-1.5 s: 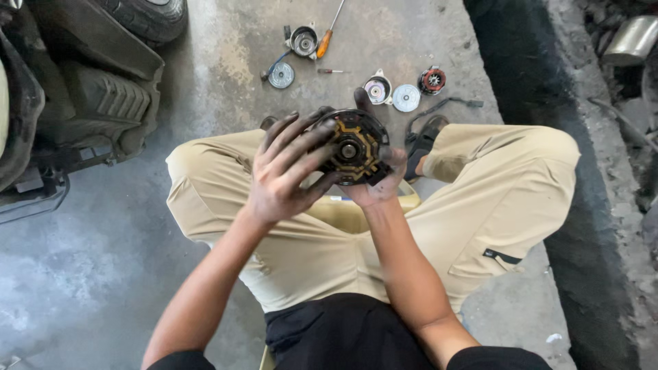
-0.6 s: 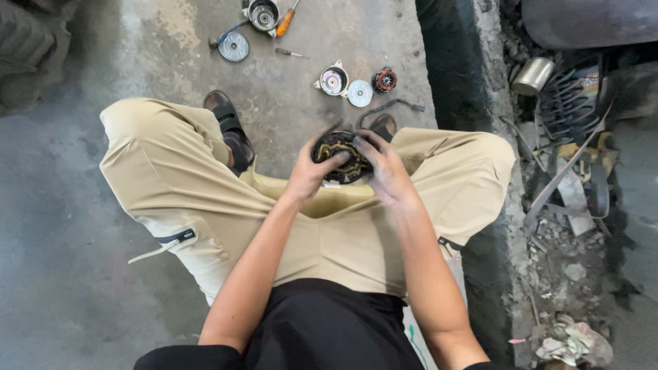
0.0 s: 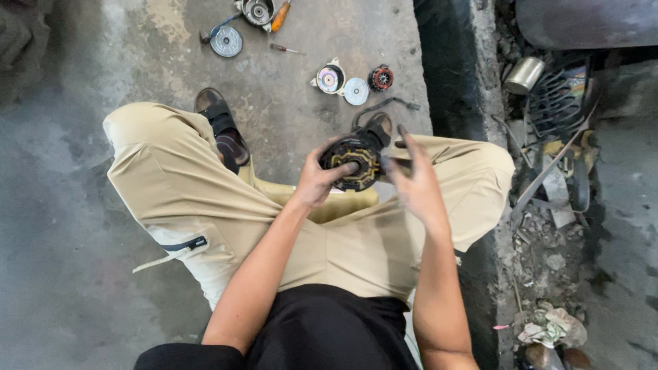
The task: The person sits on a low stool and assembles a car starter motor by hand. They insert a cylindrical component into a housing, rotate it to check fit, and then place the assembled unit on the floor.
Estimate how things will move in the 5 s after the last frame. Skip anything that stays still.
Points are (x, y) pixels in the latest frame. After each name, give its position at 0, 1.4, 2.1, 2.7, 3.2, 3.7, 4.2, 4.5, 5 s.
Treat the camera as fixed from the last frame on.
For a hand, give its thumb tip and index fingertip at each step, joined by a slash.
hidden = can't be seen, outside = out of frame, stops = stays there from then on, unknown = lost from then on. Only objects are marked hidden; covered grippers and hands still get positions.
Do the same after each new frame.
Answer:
black motor brush plate with copper-wound rotor: (351, 164) (318, 153) (324, 157) (323, 154) (322, 152) (327, 150) (344, 153) (347, 147) (354, 140)
left hand: (354, 168)/(352, 138) (307, 148)/(310, 126) (310, 148)/(316, 128) (308, 144)/(316, 124) (298, 135)/(316, 121) (307, 141)/(317, 118) (320, 151)/(334, 124) (342, 156)/(337, 120) (349, 152)/(328, 116)
right hand: (389, 159)/(395, 136) (357, 132)/(359, 121) (342, 141)/(340, 135) (342, 138)/(338, 131) (343, 135)/(339, 130) (315, 172)/(320, 129) (340, 182)/(347, 129) (352, 164)/(362, 129) (354, 157)/(370, 122)

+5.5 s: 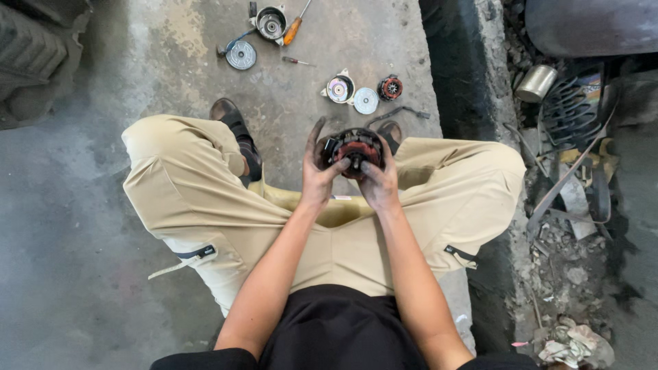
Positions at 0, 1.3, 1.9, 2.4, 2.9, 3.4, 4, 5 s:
black motor brush plate with copper-wound rotor: (355, 154) (330, 149) (338, 151) (342, 153) (331, 155) (337, 148) (329, 138) (309, 142)
left hand: (349, 162)/(327, 121) (319, 159)/(314, 126) (318, 160)/(322, 129) (316, 156)/(329, 130) (332, 160)/(318, 138) (332, 155)/(313, 124) (300, 156)/(298, 138) (291, 149)/(301, 110)
right hand: (363, 168)/(369, 135) (336, 160)/(349, 129) (322, 166)/(360, 133) (325, 169)/(357, 132) (350, 154)/(352, 137) (350, 153)/(353, 137) (348, 145)/(341, 129) (311, 178)/(324, 161)

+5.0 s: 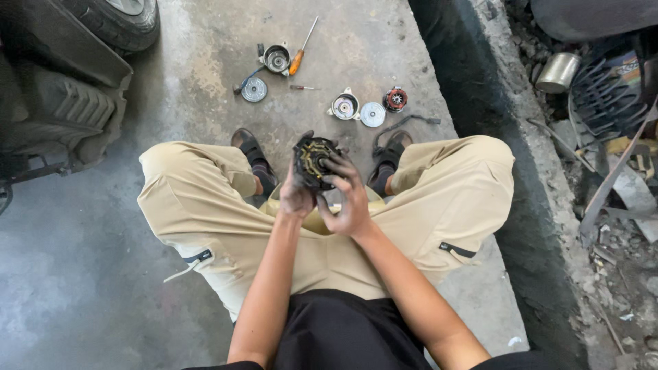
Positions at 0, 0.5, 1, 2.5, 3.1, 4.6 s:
black motor brush plate with copper-wound rotor: (316, 162) (311, 166) (300, 171) (320, 166) (322, 173) (326, 176)
left hand: (299, 171)/(308, 135) (292, 163)/(307, 141) (278, 171)/(289, 145) (299, 148)/(306, 138) (307, 156)/(311, 146) (318, 157)/(319, 146)
right hand: (321, 196)/(328, 178) (334, 182)/(326, 169) (324, 219)/(319, 205) (337, 164)/(335, 159) (335, 177)/(333, 172) (341, 182)/(335, 173)

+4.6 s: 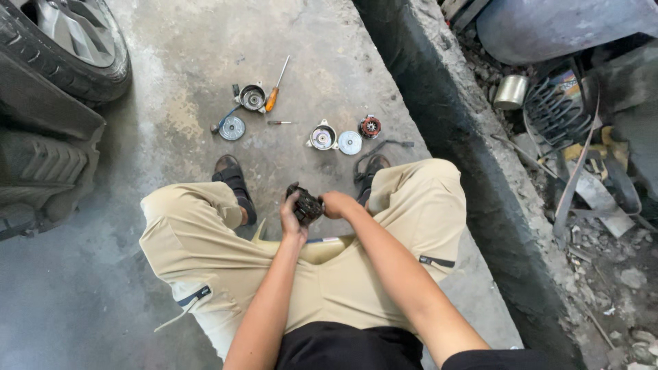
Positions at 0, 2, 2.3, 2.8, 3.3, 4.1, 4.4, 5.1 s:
black motor brush plate with copper-wound rotor: (305, 207) (310, 196) (332, 208) (340, 207) (340, 205) (321, 196) (334, 194) (334, 191)
left hand: (296, 190)/(296, 178) (296, 185)/(303, 174) (310, 207)/(328, 180) (321, 195)/(337, 180) (315, 199)/(334, 178) (309, 186)/(312, 170) (317, 188)/(316, 166) (323, 196)/(319, 179)
right hand: (321, 211)/(315, 203) (171, 344)/(128, 328) (351, 213)/(349, 193) (343, 220)/(345, 188) (380, 177)/(377, 164) (324, 222)/(329, 189) (331, 209)/(344, 180) (347, 195)/(346, 173)

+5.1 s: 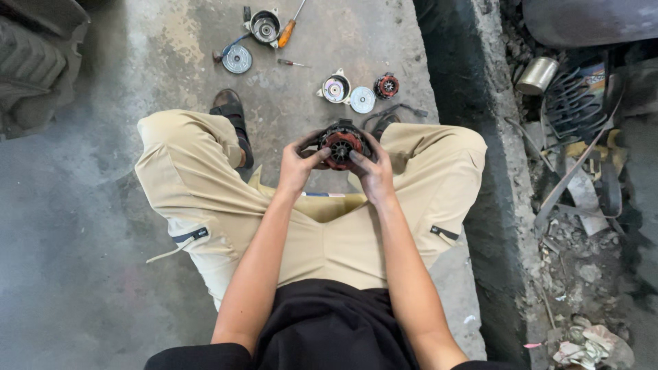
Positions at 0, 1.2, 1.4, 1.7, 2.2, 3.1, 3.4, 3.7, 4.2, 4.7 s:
left hand: (328, 151)/(326, 133) (326, 147)/(318, 125) (325, 147)/(317, 125) (324, 144)/(317, 125) (323, 142)/(317, 126) (326, 144)/(316, 123) stops
right hand: (354, 153)/(355, 130) (346, 150)/(353, 128) (345, 150)/(352, 127) (344, 150)/(350, 127) (344, 147)/(348, 129) (344, 147)/(352, 124) (344, 145)/(349, 124) stops

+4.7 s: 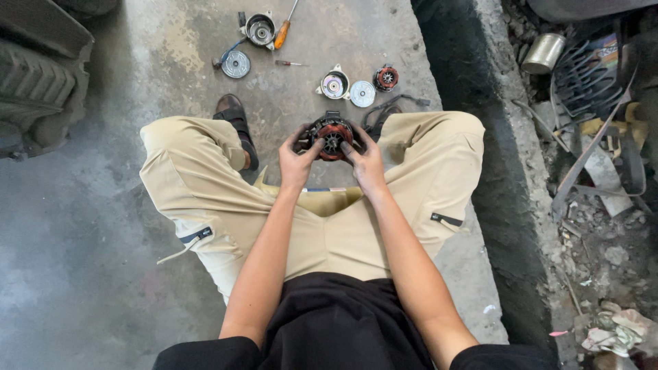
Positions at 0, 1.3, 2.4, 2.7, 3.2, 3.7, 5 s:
black motor brush plate with copper-wound rotor: (332, 139) (335, 139) (334, 141) (333, 141) (326, 141) (322, 141) (343, 131)
left hand: (324, 138)/(313, 120) (331, 141)/(316, 129) (328, 139)/(314, 133) (327, 138)/(315, 131) (316, 135)/(312, 133) (311, 134)/(309, 135) (295, 126)/(301, 130)
right hand: (340, 140)/(345, 118) (344, 134)/(344, 113) (342, 134)/(341, 118) (342, 134)/(342, 118) (332, 147)/(331, 126) (326, 166)/(316, 132) (358, 136)/(346, 114)

